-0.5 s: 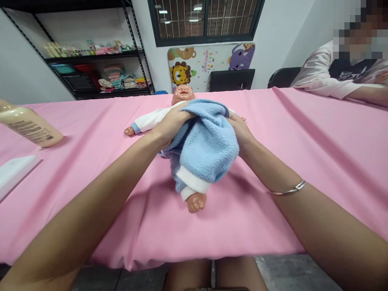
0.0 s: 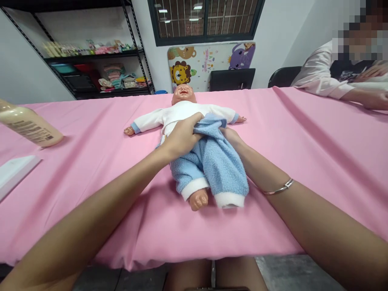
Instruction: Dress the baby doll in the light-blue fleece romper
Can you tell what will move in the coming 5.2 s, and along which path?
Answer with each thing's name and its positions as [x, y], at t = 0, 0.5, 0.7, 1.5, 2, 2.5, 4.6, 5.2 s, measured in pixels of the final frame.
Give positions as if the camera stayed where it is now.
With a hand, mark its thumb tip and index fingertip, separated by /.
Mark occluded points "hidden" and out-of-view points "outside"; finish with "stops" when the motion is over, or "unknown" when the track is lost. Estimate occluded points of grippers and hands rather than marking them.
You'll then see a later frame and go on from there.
light-blue fleece romper: [207, 158] [198, 151] [201, 155] [200, 156] [202, 161] [202, 160] [198, 152] [194, 151]
left hand: [201, 131]/[206, 128] [189, 124]/[186, 118] [194, 126]/[191, 123] [195, 127]/[193, 117] [205, 133]/[197, 126] [207, 139]/[205, 118] [196, 135]/[207, 126] [176, 137]/[175, 129]

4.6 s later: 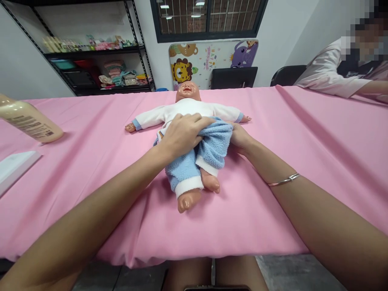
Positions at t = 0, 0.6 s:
left hand: [198, 132]/[210, 123] [177, 133]/[177, 126]

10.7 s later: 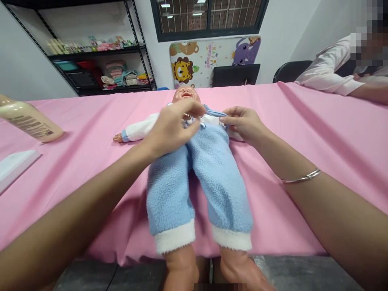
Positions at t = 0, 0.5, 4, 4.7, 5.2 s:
light-blue fleece romper: [197, 154] [202, 161] [193, 156] [193, 159] [196, 154]
left hand: [194, 120]/[201, 117] [212, 119]/[214, 106] [188, 120]/[187, 112] [174, 125]/[166, 137] [175, 129]/[168, 135]

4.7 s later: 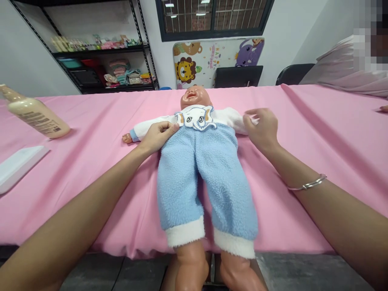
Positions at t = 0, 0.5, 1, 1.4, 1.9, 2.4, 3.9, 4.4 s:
light-blue fleece romper: [200, 158] [202, 153] [201, 146] [199, 145] [199, 146] [201, 145] [195, 144] [197, 144]
baby doll in white top: [196, 123] [197, 122] [197, 118] [197, 117] [197, 117] [199, 117] [194, 114] [196, 114]
left hand: [183, 124]/[173, 135] [182, 128]/[175, 133] [172, 122]/[171, 126] [172, 123]/[172, 128] [173, 126]/[172, 131] [181, 136]/[177, 130] [177, 122]/[172, 118] [171, 114]/[176, 118]
right hand: [241, 118]/[245, 120] [225, 125]/[232, 130] [225, 126]/[227, 125] [175, 206]/[181, 203] [177, 190]/[180, 198] [223, 137]/[216, 129] unknown

